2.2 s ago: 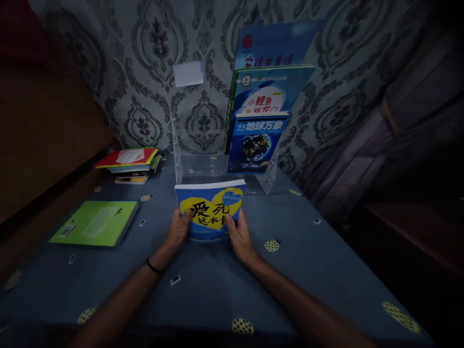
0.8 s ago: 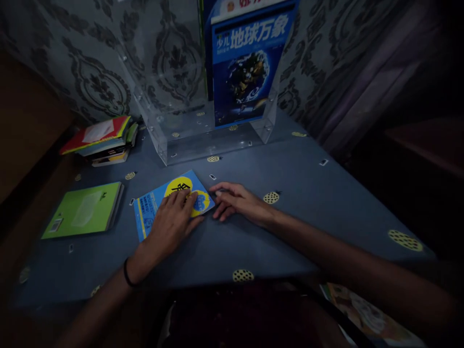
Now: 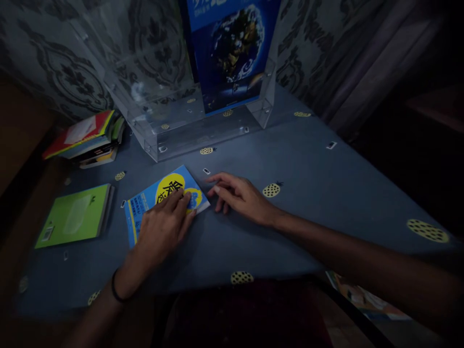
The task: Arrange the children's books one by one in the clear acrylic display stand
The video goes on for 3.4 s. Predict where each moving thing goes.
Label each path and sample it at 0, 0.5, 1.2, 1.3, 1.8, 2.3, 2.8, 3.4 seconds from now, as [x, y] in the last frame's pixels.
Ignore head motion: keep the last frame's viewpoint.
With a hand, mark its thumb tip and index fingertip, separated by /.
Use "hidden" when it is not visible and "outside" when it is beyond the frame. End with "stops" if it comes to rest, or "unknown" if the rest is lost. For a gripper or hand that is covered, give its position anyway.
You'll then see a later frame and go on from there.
blue book with yellow heart: [165, 203] [164, 205] [164, 202] [163, 203] [172, 204] [186, 184] [193, 181] [193, 173]
left hand: [194, 211]/[193, 196] [143, 207]/[142, 194] [164, 242]/[167, 229] [161, 242]/[165, 235] [157, 190]/[153, 177] [138, 173]/[158, 155] [166, 186]/[183, 181] [188, 186]/[188, 178]
right hand: [213, 188]/[202, 183] [198, 205]/[187, 201] [188, 212]/[175, 208] [189, 212]/[176, 208] [195, 212]/[190, 196] [209, 140]/[196, 141] [223, 158]/[215, 147] [213, 166]/[204, 158]

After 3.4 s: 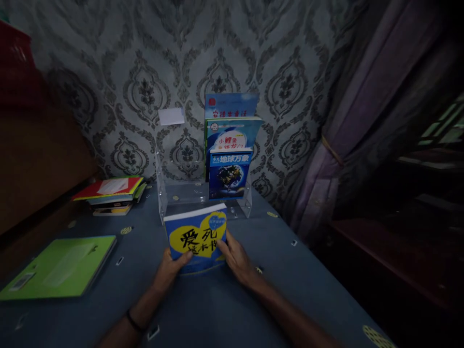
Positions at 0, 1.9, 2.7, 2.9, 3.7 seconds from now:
blue book with yellow heart: [198, 242] [197, 242] [204, 234] [206, 232] [225, 189]
right hand: [214, 240]/[207, 231] [211, 252]/[204, 244] [224, 244]/[213, 236] [227, 242]/[217, 231] [235, 198]/[230, 185]

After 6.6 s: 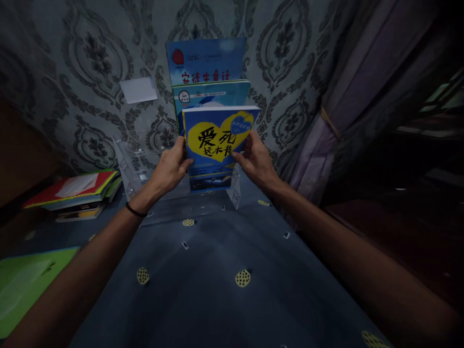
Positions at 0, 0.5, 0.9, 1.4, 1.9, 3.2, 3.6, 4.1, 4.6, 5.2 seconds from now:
blue book with yellow heart: [217, 144] [216, 155] [213, 164] stops
left hand: [191, 161]/[192, 149] [191, 169]/[189, 163] [190, 175]/[185, 169] [194, 176]/[187, 167] [195, 174]/[189, 167] [196, 171]/[189, 166] stops
right hand: [229, 151]/[232, 132] [226, 161]/[230, 149] [226, 169]/[229, 159] [229, 168]/[233, 158] [229, 166]/[231, 152] [226, 164]/[228, 159] [227, 164]/[228, 163] [228, 165]/[228, 162] [247, 160]/[239, 148] [242, 169]/[229, 156]

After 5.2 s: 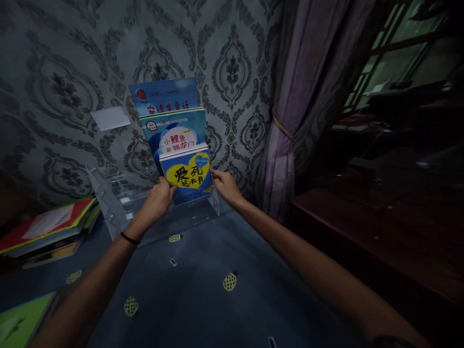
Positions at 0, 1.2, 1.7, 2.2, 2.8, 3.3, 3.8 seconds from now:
left hand: [173, 187]/[170, 182] [173, 190]/[172, 183] [173, 188]/[165, 169] [163, 183]/[163, 162] [169, 199]/[175, 186] [173, 201]/[171, 178] [169, 203]/[174, 195]

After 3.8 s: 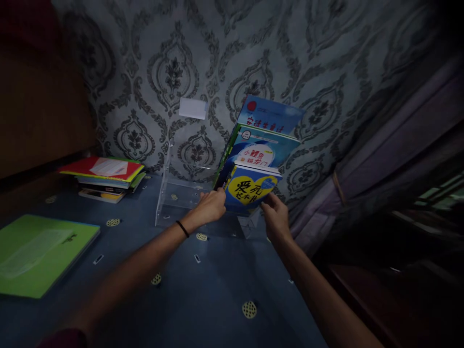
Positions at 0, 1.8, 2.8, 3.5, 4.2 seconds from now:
green book with girl on cover: [38, 251] [37, 246] hidden [139, 285] [156, 294]
left hand: [221, 205]/[224, 199] [45, 249]/[40, 236] unknown
right hand: [260, 205]/[258, 191] [211, 266]/[205, 261] [154, 300]/[146, 274] [162, 288]/[158, 275] [171, 281]/[186, 292]

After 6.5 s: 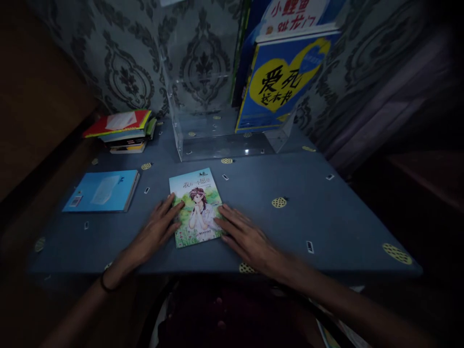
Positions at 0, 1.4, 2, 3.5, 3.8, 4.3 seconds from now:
green book with girl on cover: [196, 206] [189, 205] [190, 203] stops
left hand: [177, 222]/[183, 203] [210, 186]/[205, 192] [213, 190]/[208, 195] [194, 235]/[199, 220] [188, 230]/[197, 220] [186, 228]/[194, 219]
right hand: [220, 240]/[209, 223] [229, 172]/[220, 166] [230, 171]/[221, 164] [211, 181]/[201, 177] [210, 185]/[200, 183] [201, 211]/[190, 212]

